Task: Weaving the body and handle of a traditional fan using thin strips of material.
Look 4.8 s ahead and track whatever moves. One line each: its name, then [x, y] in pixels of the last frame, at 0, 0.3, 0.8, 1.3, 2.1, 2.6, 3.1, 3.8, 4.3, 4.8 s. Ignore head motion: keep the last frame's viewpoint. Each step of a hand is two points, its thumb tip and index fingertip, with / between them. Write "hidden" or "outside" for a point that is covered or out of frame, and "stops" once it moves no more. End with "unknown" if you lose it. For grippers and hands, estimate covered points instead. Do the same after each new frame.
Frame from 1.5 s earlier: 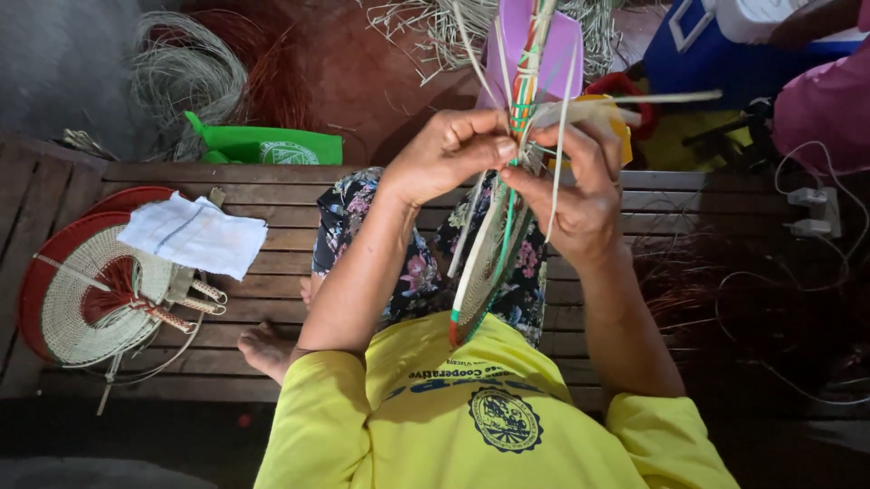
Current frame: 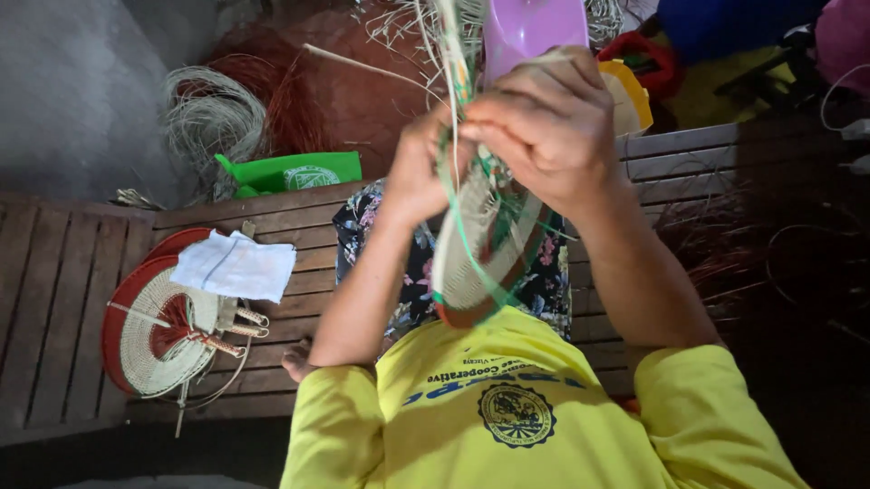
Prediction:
left hand: [475, 131]/[484, 128] [458, 153]/[476, 138] [472, 171]/[493, 165] [474, 166]/[478, 145] [480, 168]/[484, 162] [488, 167]/[487, 178] [478, 166]/[480, 148] [452, 161]/[465, 136] [438, 145]/[450, 138] [436, 156]/[455, 134]
right hand: [460, 115]/[474, 111] [489, 157]/[481, 119] [493, 154]/[506, 143] [486, 191]/[501, 140] [481, 186]/[474, 183] [490, 156]/[490, 144] [498, 184]/[475, 165] [485, 139]/[488, 140] [455, 133]/[454, 114] [436, 194]/[439, 183]

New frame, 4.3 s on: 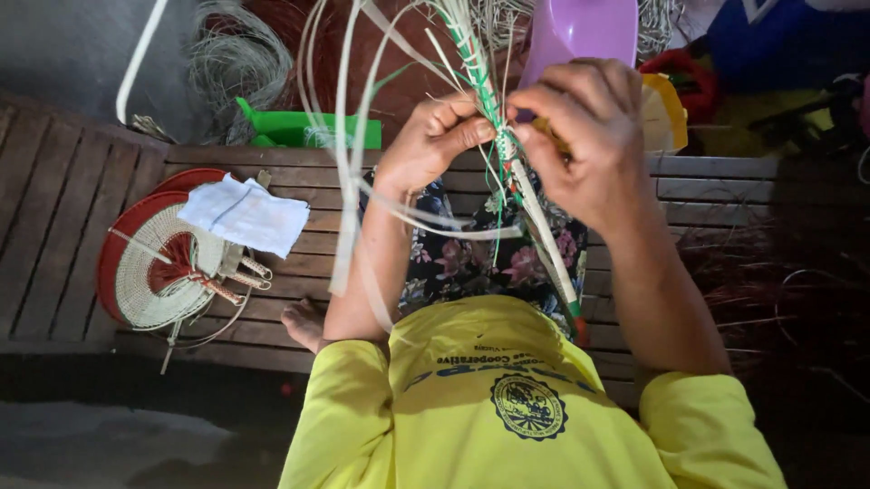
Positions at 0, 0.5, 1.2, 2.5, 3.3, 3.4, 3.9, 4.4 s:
left hand: [494, 127]/[506, 123] [495, 138]/[516, 120] [495, 142]/[509, 140] [496, 119]/[509, 83] [512, 167]/[529, 146] [516, 162]/[529, 143] [518, 146]/[521, 148] [526, 158]/[511, 171]
right hand: [521, 117]/[523, 98] [487, 178]/[493, 167] [510, 154]/[509, 143] [529, 141]/[511, 101] [537, 118]/[551, 109] [537, 137]/[549, 124] [528, 188]/[514, 185] [520, 122]/[535, 110]

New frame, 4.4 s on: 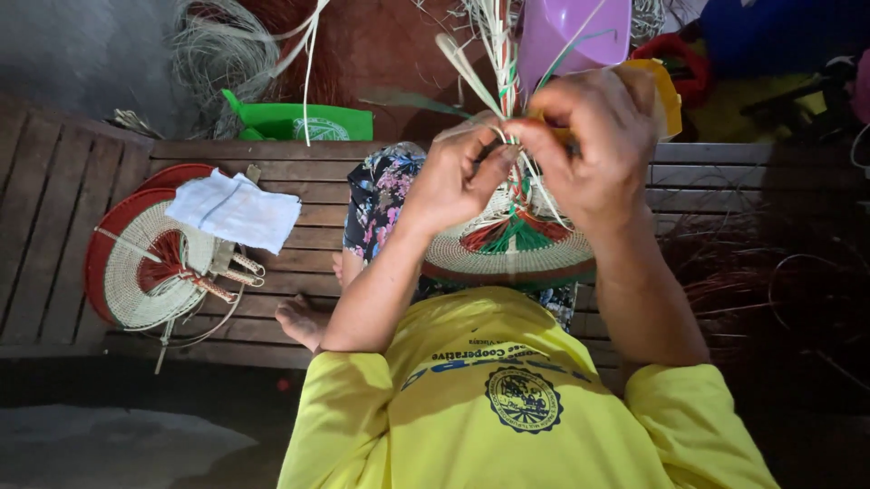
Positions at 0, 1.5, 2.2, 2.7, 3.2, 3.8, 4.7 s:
left hand: [518, 149]/[503, 163] [517, 146]/[523, 144] [502, 141]/[512, 91] [487, 155]/[508, 139] [488, 142]/[501, 136] [499, 152]/[477, 173] [465, 140]/[465, 148]
right hand: [512, 113]/[526, 100] [517, 166]/[515, 143] [531, 147]/[528, 122] [525, 105]/[520, 81] [481, 145]/[490, 111] [495, 146]/[487, 153] [476, 193]/[465, 186]

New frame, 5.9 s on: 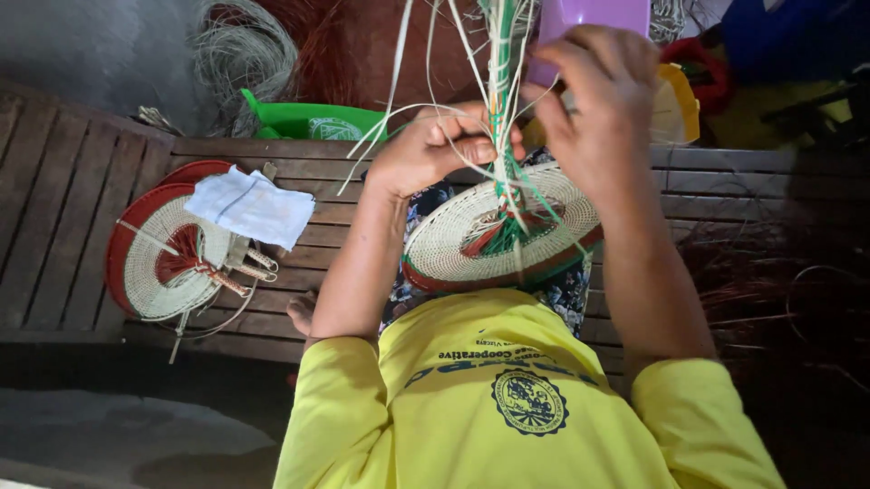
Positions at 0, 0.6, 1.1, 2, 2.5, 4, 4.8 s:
unfinished woven fan with green and red trim: [508, 204] [514, 205] [511, 207] [516, 208] [533, 218] [504, 214] [500, 211]
left hand: [501, 152]/[517, 141] [502, 138]/[511, 140] [507, 137]/[512, 142] [521, 140]/[503, 162] [527, 163]/[537, 157] [475, 167]/[490, 152] [467, 157]/[485, 141]
right hand: [522, 81]/[540, 54] [507, 141]/[516, 123] [520, 164]/[497, 160] [536, 169]/[532, 157] [526, 133]/[540, 133] [496, 119]/[505, 92] [473, 151]/[485, 141]

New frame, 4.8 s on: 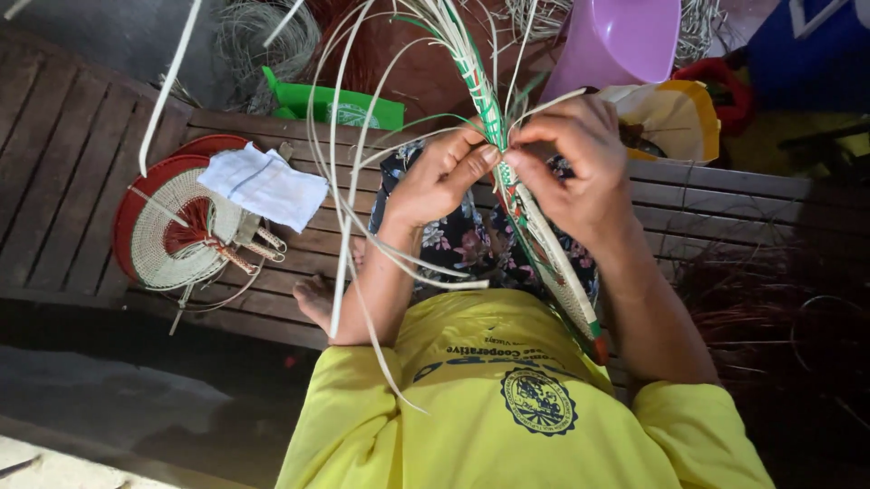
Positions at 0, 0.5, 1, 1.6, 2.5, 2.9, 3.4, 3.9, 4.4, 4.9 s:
unfinished woven fan with green and red trim: [525, 211] [516, 214] [534, 172] [545, 203] [534, 202] [535, 206] [546, 206] [536, 207] [552, 206] [550, 206]
left hand: [496, 153]/[516, 140] [496, 139]/[499, 157] [527, 102]/[544, 96] [546, 154]/[583, 126] [527, 134]/[540, 131] [535, 135]/[543, 141] [545, 155]/[560, 129] [540, 149]/[554, 130] [559, 132]/[573, 126] [555, 144]/[562, 154]
right hand: [505, 148]/[519, 139] [508, 166]/[503, 173] [583, 99]/[562, 89] [613, 100]/[599, 122] [532, 163]/[519, 164] [529, 159]/[535, 143] [533, 113]/[545, 113] [524, 180]/[532, 177] [566, 105]/[598, 119] [543, 176]/[539, 180]

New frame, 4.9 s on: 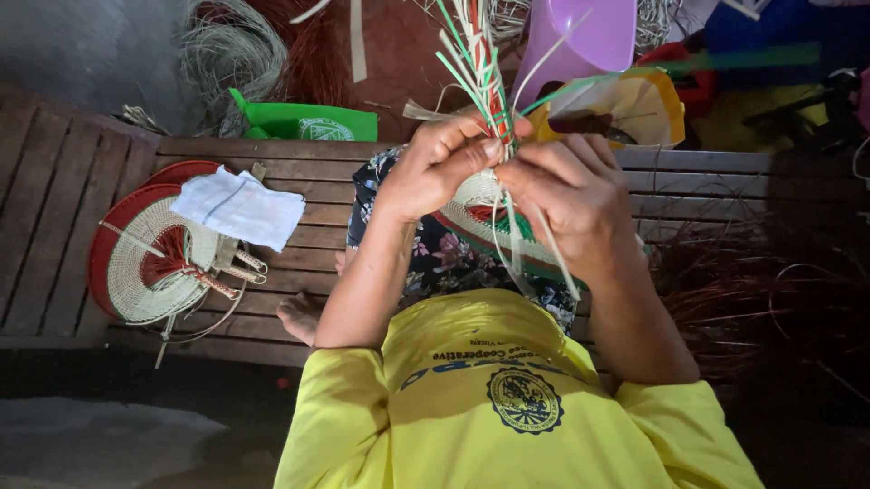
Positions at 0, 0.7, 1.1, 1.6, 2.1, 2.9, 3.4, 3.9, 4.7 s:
unfinished woven fan with green and red trim: [511, 204] [497, 188] [499, 196] [495, 200] [498, 198] [499, 199] [503, 178] [513, 214] [515, 202]
left hand: [509, 142]/[517, 152] [494, 107]/[507, 46] [497, 127]/[527, 95] [489, 128]/[501, 103] [489, 114]/[492, 127] [491, 117]/[497, 123] [479, 107]/[494, 72] [500, 148]/[527, 116] [505, 143]/[523, 135]
right hand: [501, 175]/[499, 179] [529, 113]/[533, 79] [536, 61]/[534, 78] [489, 126]/[506, 89] [484, 125]/[492, 120] [494, 132]/[488, 121] [496, 383]/[510, 404] [551, 148]/[547, 127] [495, 182]/[523, 141]

